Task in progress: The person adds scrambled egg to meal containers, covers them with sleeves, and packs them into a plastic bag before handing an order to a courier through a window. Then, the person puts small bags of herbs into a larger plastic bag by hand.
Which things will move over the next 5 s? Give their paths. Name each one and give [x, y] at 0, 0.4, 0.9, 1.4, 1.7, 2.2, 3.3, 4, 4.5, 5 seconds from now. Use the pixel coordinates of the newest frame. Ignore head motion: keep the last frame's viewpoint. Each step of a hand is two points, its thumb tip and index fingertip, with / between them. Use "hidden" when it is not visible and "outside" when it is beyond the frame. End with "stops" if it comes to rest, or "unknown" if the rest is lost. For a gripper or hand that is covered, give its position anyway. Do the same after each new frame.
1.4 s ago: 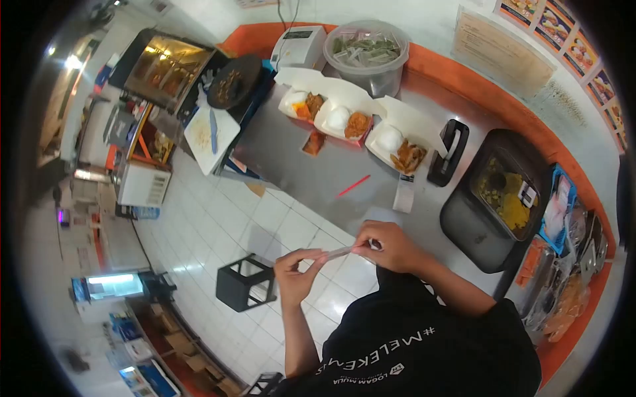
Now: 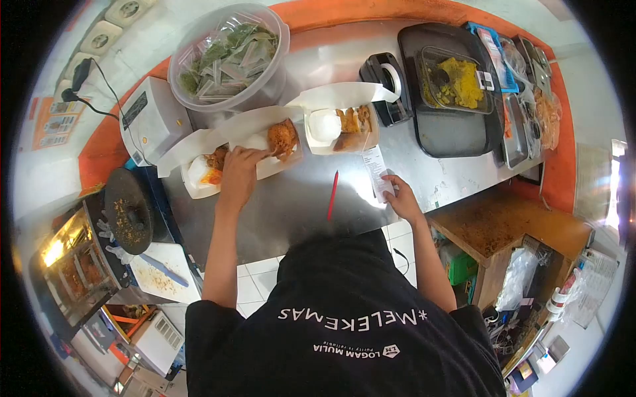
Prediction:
black mesh food cover: [450, 89] [450, 89] [450, 89] [450, 89] [450, 89] [450, 89] [450, 89] [450, 86] [484, 18] [484, 18]
small dark serving scoop: hidden hidden hidden hidden hidden hidden hidden hidden [479, 82] [435, 81]
small bag of green herbs: hidden hidden hidden hidden [200, 43] [207, 70] [260, 147] stops
small bag of green herbs: hidden hidden hidden hidden hidden hidden [332, 127] [347, 127] stops
left hand: [256, 162]/[266, 149] [253, 162]/[259, 148] [235, 50]/[233, 32] [237, 46]/[231, 30] [210, 37]/[205, 29] [195, 95]/[211, 90] [208, 175]/[200, 161] [234, 195]/[226, 176] [397, 188]/[397, 167] [454, 138]/[448, 119]
right hand: [385, 195]/[383, 179] [387, 193]/[386, 175] [382, 196]/[384, 179] [382, 197]/[386, 180] [397, 194]/[404, 177] [322, 157]/[324, 110] [326, 168]/[328, 149] [458, 157]/[441, 152] [500, 69]/[495, 63] [447, 99]/[449, 96]

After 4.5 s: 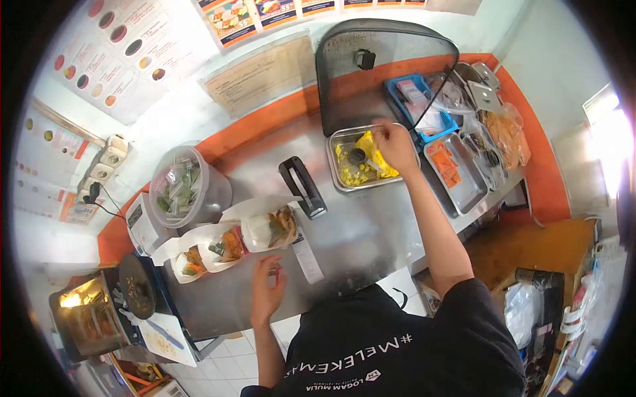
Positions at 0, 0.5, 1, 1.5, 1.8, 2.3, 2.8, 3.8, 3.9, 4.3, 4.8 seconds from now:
small dark serving scoop: [358, 157] [353, 161] [385, 151] [376, 171] [354, 179] [365, 171] [283, 206] [370, 145] [365, 150] [357, 180] [361, 186]
left hand: [285, 275]/[280, 259] [357, 217]/[351, 200] [350, 191]/[342, 185] [351, 193]/[342, 186] [350, 194]/[342, 186] [340, 212]/[330, 198] [259, 243]/[260, 238] [363, 201]/[344, 186] [361, 202]/[342, 186] [355, 195]/[344, 180] [358, 198]/[352, 185]
right hand: [376, 132]/[375, 126] [365, 175]/[369, 171] [397, 167]/[393, 162] [382, 178]/[381, 177] [366, 187]/[363, 185] [381, 175]/[379, 177] [294, 223]/[293, 217] [374, 162]/[372, 158] [374, 165]/[371, 162] [374, 186]/[370, 185] [375, 184]/[372, 183]

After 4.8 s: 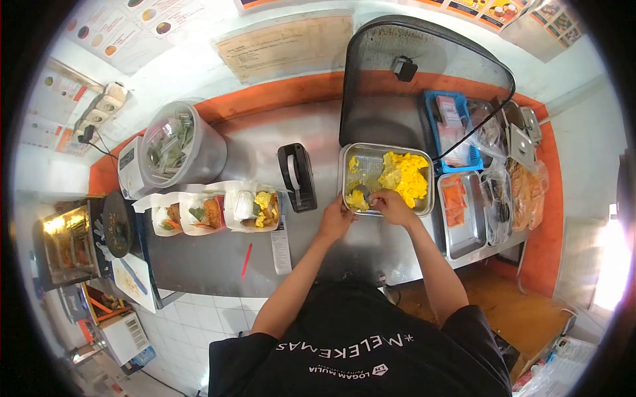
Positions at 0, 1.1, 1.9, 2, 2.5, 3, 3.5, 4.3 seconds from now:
small dark serving scoop: [360, 197] [218, 197] [334, 192] [385, 186] [394, 172] [371, 184] [357, 196] [361, 187]
left hand: [351, 211]/[349, 194] [243, 293]/[241, 282] [269, 273]/[273, 256] [305, 264]/[307, 242] [361, 219]/[347, 197] [365, 215]/[357, 194] [358, 218]/[352, 201] [324, 260]/[327, 241]
right hand: [374, 201]/[372, 198] [212, 212]/[210, 204] [327, 221]/[328, 212] [380, 213]/[379, 205] [394, 195]/[392, 186] [381, 207]/[377, 197] [372, 215]/[364, 207] [371, 198]/[366, 196]

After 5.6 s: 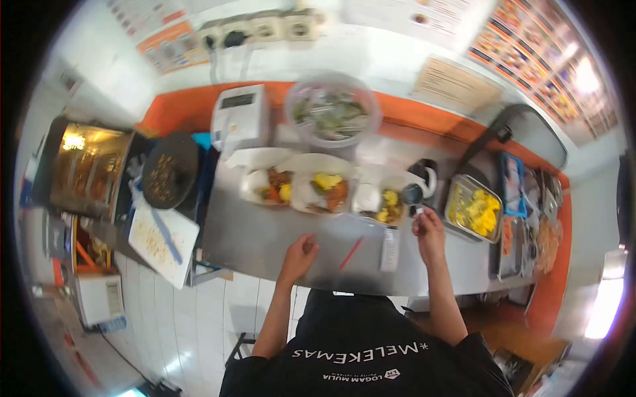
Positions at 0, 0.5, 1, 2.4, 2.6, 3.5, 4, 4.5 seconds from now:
black mesh food cover: [517, 144] [514, 152] [516, 178] [471, 217] stops
small dark serving scoop: [412, 195] [468, 212] stops
red pen: [351, 253] [351, 253] [351, 253] [405, 258] [401, 254] [403, 260] [402, 273] [432, 257]
white paper receipt: [390, 249] [390, 249] [390, 249] [405, 241] [404, 240] [411, 234] [432, 233] [432, 233]
left hand: [317, 247]/[315, 236] [529, 142]/[537, 111] [530, 180]/[543, 175] [389, 269]/[392, 261] [384, 274]/[388, 266] [378, 272]/[381, 266] [376, 273]/[382, 267] [363, 213]/[350, 204]
right hand: [422, 215]/[420, 208] [484, 239]/[485, 236] [557, 268]/[553, 257] [403, 256]/[400, 252] [399, 251]/[397, 249] [399, 260]/[397, 257] [397, 272]/[394, 271] [417, 224]/[420, 217]

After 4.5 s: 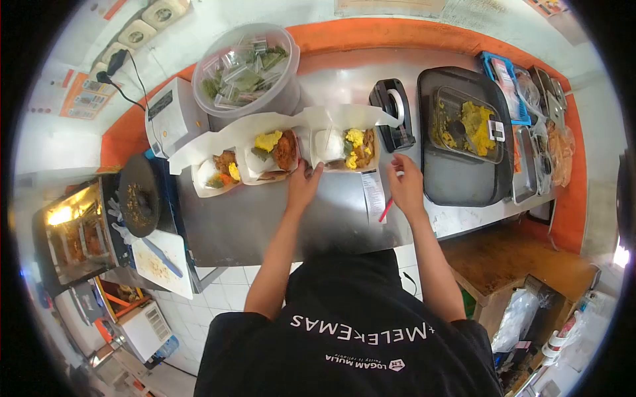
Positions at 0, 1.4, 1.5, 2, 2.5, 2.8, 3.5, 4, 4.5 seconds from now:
orange Mang Katsu meal box: [344, 147] [349, 174] [349, 173] [351, 176] [348, 181] [349, 178] [358, 176] [359, 173] [354, 163]
left hand: [322, 168]/[307, 161] [333, 180]/[320, 163] [331, 178]/[318, 158] [334, 189]/[321, 158] [325, 206]/[328, 178] [328, 203]/[332, 179] [345, 193]/[348, 171] [346, 192]/[348, 170] [354, 186]/[347, 162]
right hand: [391, 164]/[394, 154] [364, 201]/[371, 176] [370, 195]/[375, 173] [367, 197]/[379, 169] [369, 206]/[366, 177] [371, 200]/[365, 177] [404, 134]/[405, 133] [411, 150]/[413, 151] [356, 190]/[359, 195]

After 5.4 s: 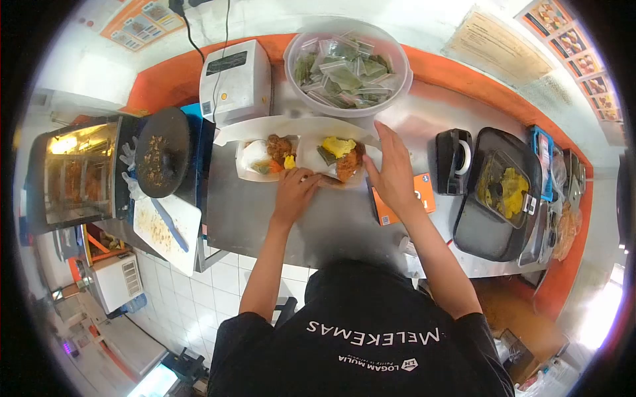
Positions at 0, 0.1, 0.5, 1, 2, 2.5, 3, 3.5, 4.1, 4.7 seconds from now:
white and red fried chicken box: [333, 159] [332, 157] [341, 159] [358, 159] [362, 155] [359, 159] [358, 151] [362, 150] [357, 154] [415, 197]
left hand: [318, 186]/[317, 177] [317, 173]/[312, 162] [326, 169]/[314, 160] [346, 191]/[345, 158] [349, 168]/[333, 143] [346, 188]/[337, 157] [355, 175]/[358, 151] [362, 172]/[361, 147] [361, 178]/[353, 152] [419, 223]/[415, 190]
right hand: [370, 152]/[379, 127] [363, 150]/[363, 128] [398, 162]/[387, 143] [385, 188]/[379, 167] [383, 160]/[386, 135] [388, 178]/[379, 146] [388, 168]/[374, 148] [461, 188]/[461, 187] [452, 206]/[453, 205] [426, 220]/[429, 230]

